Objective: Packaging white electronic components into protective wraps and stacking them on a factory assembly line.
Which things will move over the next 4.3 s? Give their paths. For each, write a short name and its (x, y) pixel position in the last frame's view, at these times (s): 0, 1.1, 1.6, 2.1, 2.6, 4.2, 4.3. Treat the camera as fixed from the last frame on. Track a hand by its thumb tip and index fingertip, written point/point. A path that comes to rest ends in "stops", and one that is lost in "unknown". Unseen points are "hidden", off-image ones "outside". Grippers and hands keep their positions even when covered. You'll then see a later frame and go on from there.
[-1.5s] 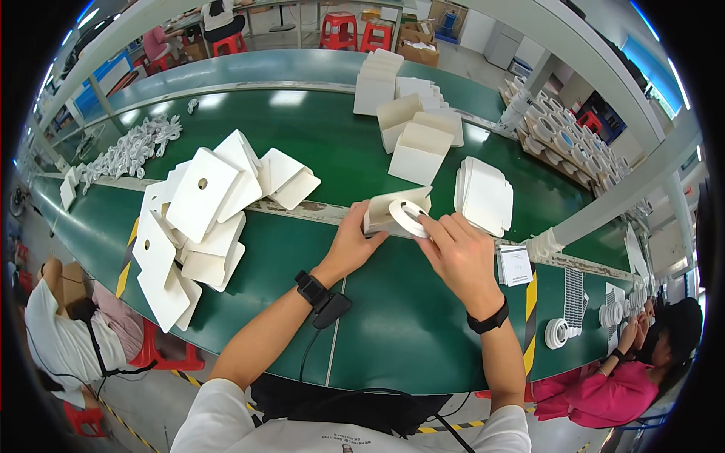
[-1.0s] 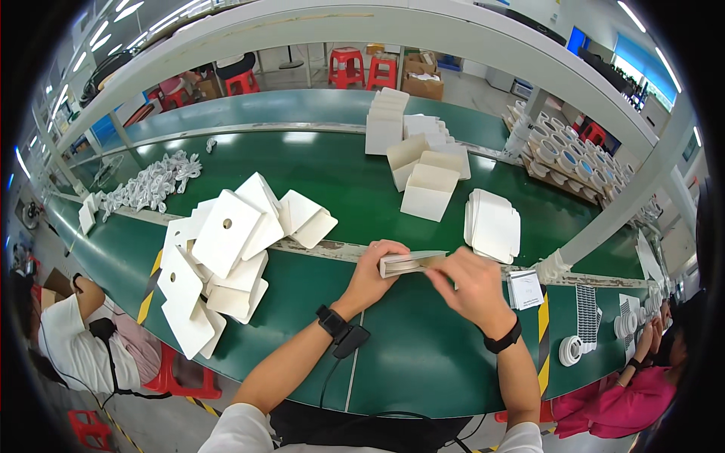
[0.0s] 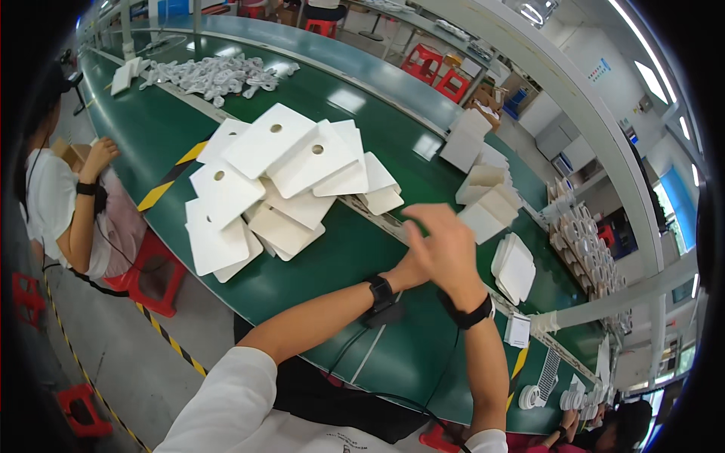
white cardboard box: hidden (453, 258) (435, 250) (446, 258) (439, 265) (334, 121) (334, 121)
white plastic ring component: hidden (480, 309) (476, 306) (497, 282) (471, 267) hidden hidden
left hand: (439, 247)/(442, 242) (449, 266)/(454, 247) (439, 264)/(443, 244) (441, 267)/(448, 249) (441, 272)/(448, 254) (446, 272)/(451, 268) (444, 270)/(451, 267)
right hand: (410, 227)/(409, 209) (470, 328)/(482, 316) (470, 316)/(479, 298) (496, 287)/(501, 262) (477, 276)/(486, 262) (437, 299)/(428, 292) (445, 305)/(437, 298)

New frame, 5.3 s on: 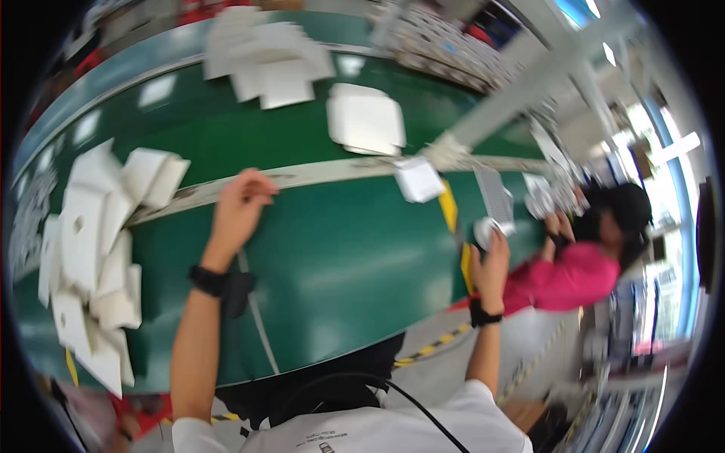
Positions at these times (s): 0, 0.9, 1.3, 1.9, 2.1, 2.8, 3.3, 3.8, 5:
white cardboard box: (285, 85) (285, 85) (300, 85) (305, 91) (304, 145) (289, 182) (280, 154) (296, 174) (154, 254)
white plastic ring component: (487, 232) (485, 239) (485, 238) (480, 226) (423, 185) (321, 166) (282, 161) (290, 182) hidden
white plastic ring component: hidden hidden hidden (486, 227) (445, 187) (331, 151) (353, 137) (350, 141) (279, 39)
left hand: (262, 195)/(271, 189) (317, 119)/(299, 97) (294, 99)/(258, 91) (305, 127)/(289, 114) (286, 167)/(274, 146) (281, 193)/(277, 172) (283, 188)/(273, 163) (283, 194)/(273, 170) (263, 161)/(267, 164)
right hand: (477, 249)/(495, 231) (476, 252)/(487, 241) (475, 252)/(486, 242) (471, 238)/(478, 216) (440, 198)/(434, 176) (333, 176)/(322, 158) (345, 153)/(330, 137) (344, 157)/(325, 136) (270, 51)/(280, 50)

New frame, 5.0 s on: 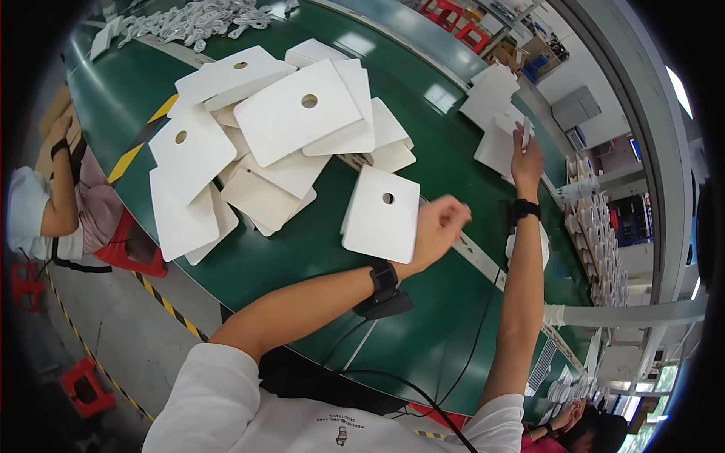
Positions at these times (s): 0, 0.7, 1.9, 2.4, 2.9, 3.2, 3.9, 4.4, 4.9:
white cardboard box: (498, 149) (487, 218) (466, 227) (475, 234) (486, 246) (502, 249) (345, 208) stops
white cardboard box: (480, 106) (480, 106) (480, 106) (480, 106) (480, 106) (480, 106) (480, 106) (480, 106) (480, 128)
bunch of white cardboard boxes: (496, 83) (496, 83) (496, 83) (496, 83) (496, 83) (496, 83) (496, 83) (498, 94) (499, 106)
white plastic ring component: (526, 134) (504, 223) (502, 291) (492, 247) hidden hidden hidden hidden hidden
left hand: (468, 219)/(466, 222) (467, 230)/(466, 204) (451, 239)/(461, 218) (455, 240)/(466, 222) (455, 239)/(469, 223) (460, 239)/(471, 221) (456, 237)/(460, 239) (460, 247)/(462, 246) (460, 249)/(460, 245)
right hand: (516, 137)/(516, 140) (508, 228)/(508, 209) (502, 296)/(505, 283) (492, 266)/(498, 257) (483, 261)/(488, 252) (495, 266)/(499, 256) (469, 175)/(468, 171) (507, 89)/(512, 80) (504, 105)/(504, 92)

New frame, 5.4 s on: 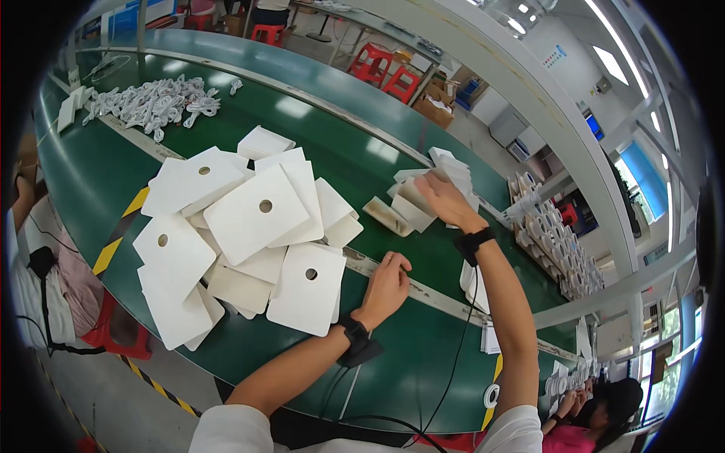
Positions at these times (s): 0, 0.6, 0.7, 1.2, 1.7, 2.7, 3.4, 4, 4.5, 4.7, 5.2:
white cardboard box: (387, 216) (379, 224) (379, 221) (402, 207) (456, 254) (441, 298) (440, 321) (440, 328) (461, 327) (433, 306) (315, 302)
bunch of white cardboard boxes: (412, 200) (412, 195) (412, 195) (417, 188) (476, 241) (463, 251) stops
white plastic ring component: (492, 395) (492, 395) (492, 395) (492, 395) (492, 395) (491, 397) (475, 399) hidden hidden hidden hidden
left hand: (402, 274)/(405, 268) (400, 272)/(403, 272) (400, 271)/(402, 271) (401, 272)/(404, 273) (395, 268)/(397, 269) (423, 299)/(424, 278) (414, 319)/(427, 302) (413, 323)/(432, 310) (421, 319)/(431, 303) (423, 310)/(424, 299) (414, 312)/(418, 303)
right hand: (412, 191)/(422, 178) (379, 242)/(397, 205) (380, 240)/(396, 205) (424, 207)/(425, 196) (481, 252)/(484, 234) (485, 396)/(498, 385) (481, 395)/(481, 388) (450, 346)/(458, 333) (483, 332)/(482, 322) (463, 313)/(460, 302) (348, 318)/(362, 275)

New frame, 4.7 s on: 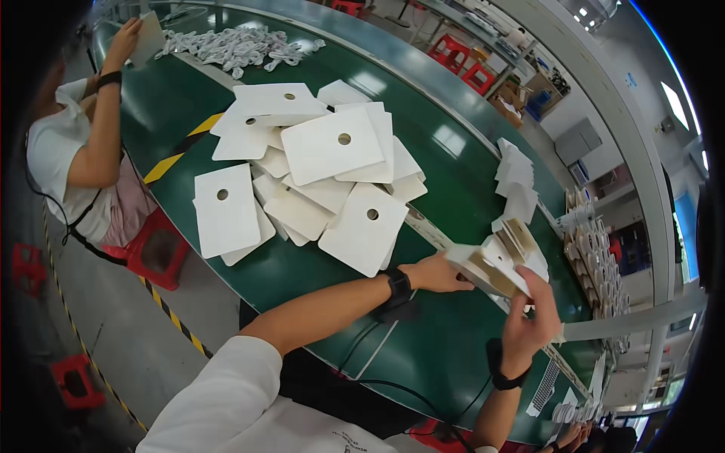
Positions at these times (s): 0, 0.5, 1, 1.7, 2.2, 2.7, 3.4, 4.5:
white cardboard box: (487, 270) (371, 240) (371, 240) (315, 188) (284, 183) (291, 184) stops
left hand: (467, 288)/(471, 277) (456, 291)/(462, 283) (409, 330)/(426, 293) (300, 238)/(315, 184) (264, 234)/(284, 169) (294, 316)/(310, 287) (476, 276)/(480, 269) (480, 280)/(480, 282)
right hand: (512, 288)/(513, 273) (398, 269)/(421, 230) (429, 167)/(432, 154) (365, 134)/(365, 131) (362, 110)/(361, 109) (457, 269)/(449, 255) (536, 346)/(541, 345) (529, 248)/(555, 236)

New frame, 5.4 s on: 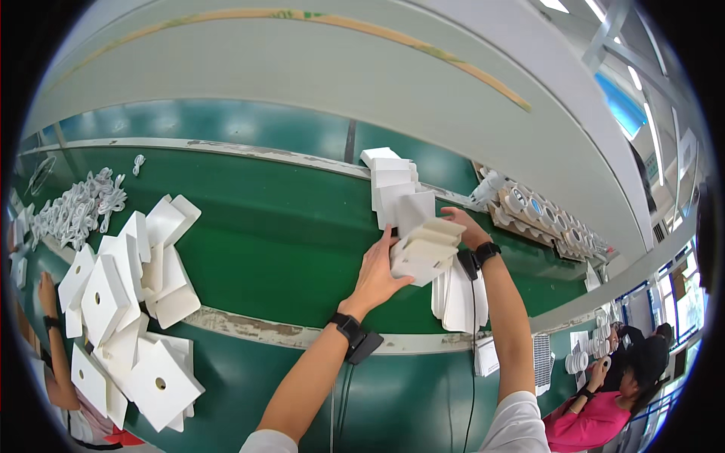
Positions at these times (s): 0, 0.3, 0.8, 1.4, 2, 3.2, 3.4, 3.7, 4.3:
white cardboard box: (417, 262) (418, 265) (425, 273) (424, 268) (416, 279) (419, 282) (425, 274) (405, 301) (405, 301)
bunch of white cardboard boxes: (436, 238) (431, 238) (428, 251) (427, 241) (425, 263) (429, 253) (429, 252) (417, 277) hidden
white cardboard box: hidden hidden hidden hidden hidden hidden hidden (418, 213) (419, 262)
left hand: (411, 276)/(393, 229) (409, 279)/(397, 241) (413, 284)/(396, 237) (419, 288)/(394, 230) (413, 287)/(395, 241) (414, 284)/(402, 245) (413, 278)/(405, 226) (387, 292)/(390, 245) (395, 239)/(376, 210)
right hand: (442, 221)/(439, 214) (442, 215)/(439, 211) (444, 215)/(435, 211) (453, 236)/(431, 232) (483, 247)/(471, 246) (441, 206)/(438, 199) (449, 208)/(448, 202) (451, 258)/(449, 252) (476, 283)/(478, 271)

